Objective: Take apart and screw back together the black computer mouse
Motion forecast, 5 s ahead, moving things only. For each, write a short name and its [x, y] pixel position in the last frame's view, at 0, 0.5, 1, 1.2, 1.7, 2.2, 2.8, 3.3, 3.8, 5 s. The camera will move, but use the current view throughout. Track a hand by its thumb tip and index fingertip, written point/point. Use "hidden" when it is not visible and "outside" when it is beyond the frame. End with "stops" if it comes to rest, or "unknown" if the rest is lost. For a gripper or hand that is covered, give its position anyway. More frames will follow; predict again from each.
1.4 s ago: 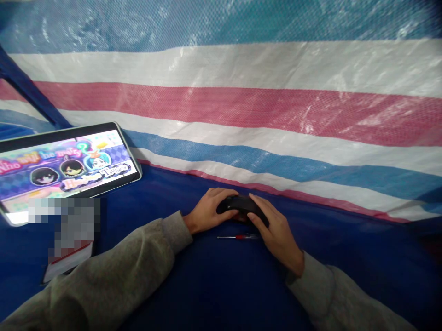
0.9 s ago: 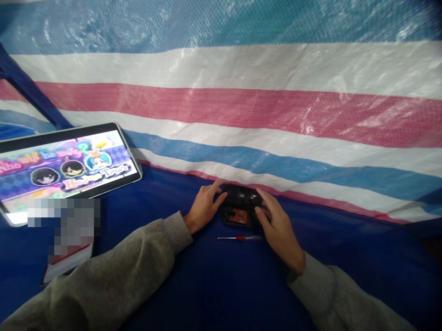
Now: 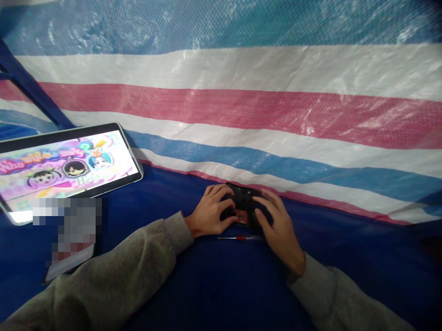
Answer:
green and orange circuit board: [241, 217] [245, 205] [246, 207] [245, 207] [245, 211] [245, 205] [246, 205] [246, 206] [243, 211] [243, 213]
left hand: [238, 220]/[236, 209] [239, 214]/[242, 197] [233, 210]/[245, 200] [234, 211]/[245, 197] [239, 218]/[245, 197] [237, 212]/[241, 196] [238, 213]/[241, 197] [237, 212]/[244, 199] [240, 217]/[240, 202] [237, 216]/[238, 206]
right hand: [259, 209]/[254, 198] [253, 213]/[251, 197] [254, 214]/[251, 200] [254, 215]/[250, 202] [259, 210]/[258, 218] [252, 216]/[254, 197] [253, 215]/[253, 199] [253, 214]/[253, 201] [253, 215]/[248, 210] [264, 211]/[255, 214]

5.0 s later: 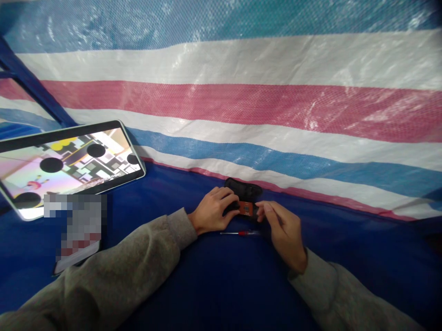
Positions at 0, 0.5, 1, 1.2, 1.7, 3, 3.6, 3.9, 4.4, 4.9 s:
black mouse top shell: [244, 188] [244, 188] [244, 188] [244, 188] [247, 189] [250, 204] [249, 208] [247, 208] stops
left hand: [239, 212]/[239, 202] [239, 210]/[239, 200] [240, 211]/[240, 201] [229, 194]/[232, 188] [230, 195]/[235, 192] [244, 217]/[246, 189] [245, 225]/[250, 191] [243, 221]/[247, 191] stops
right hand: [266, 207]/[257, 210] [265, 207]/[256, 211] [265, 208]/[256, 210] [266, 204]/[261, 196] [261, 204]/[258, 192] [269, 206]/[271, 191] [252, 216]/[252, 193] [249, 217]/[246, 195] [249, 215]/[245, 198] [250, 216]/[244, 199]

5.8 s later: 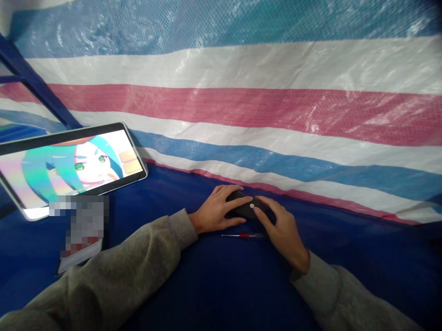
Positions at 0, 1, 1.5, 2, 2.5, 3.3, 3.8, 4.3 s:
black mouse top shell: [249, 212] [236, 192] hidden hidden hidden hidden hidden hidden
black mouse base: [249, 206] [236, 188] [242, 199] [245, 204] stops
small red and clear screwdriver: [244, 236] [272, 192] [270, 197] [262, 195] [255, 194] [254, 188] [249, 186] [249, 186]
left hand: [244, 220]/[251, 199] [235, 198]/[236, 184] [240, 210]/[244, 193] [244, 215]/[248, 197] [242, 209]/[240, 205] [234, 199]/[238, 196] [232, 193]/[234, 191] [229, 190]/[234, 187]
right hand: [256, 209]/[255, 199] [273, 186]/[273, 189] [269, 194]/[271, 198] [268, 189]/[267, 190] [265, 188]/[263, 188] [268, 184]/[265, 182] [266, 185]/[261, 181] [265, 185]/[260, 182]

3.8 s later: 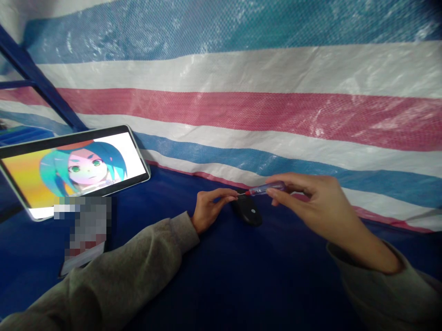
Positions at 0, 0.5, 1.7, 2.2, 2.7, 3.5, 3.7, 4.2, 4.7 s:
small red and clear screwdriver: [253, 191] [253, 191] [255, 190] [256, 195] [258, 192] [282, 191] [279, 193] [276, 192] [275, 197]
tiny screw: hidden hidden [238, 195] [241, 199] [242, 200] [266, 207] [266, 208] [264, 208] hidden
left hand: [235, 198]/[238, 195] [233, 195]/[238, 191] [236, 198]/[237, 191] [238, 204]/[241, 199] [239, 204]/[241, 193] [249, 222]/[257, 205] [247, 220]/[254, 203] [247, 221]/[254, 203] [248, 222]/[256, 205]
right hand: [271, 190]/[265, 186] [269, 190]/[264, 187] [269, 188]/[265, 186] [267, 191]/[267, 195] [265, 187]/[265, 188] [286, 173]/[295, 183] [281, 176]/[289, 185] [273, 180]/[281, 186] [273, 181]/[273, 186]

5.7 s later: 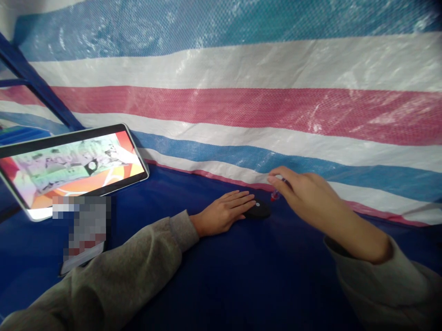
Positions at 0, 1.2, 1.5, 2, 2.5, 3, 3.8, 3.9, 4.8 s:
right hand: [272, 179]/[270, 178] [273, 184]/[270, 181] [278, 181]/[269, 176] [279, 185]/[269, 181] [280, 186]/[269, 176] [270, 187]/[265, 179] [269, 183]/[266, 177] [269, 184]/[265, 178] [274, 182]/[272, 182]

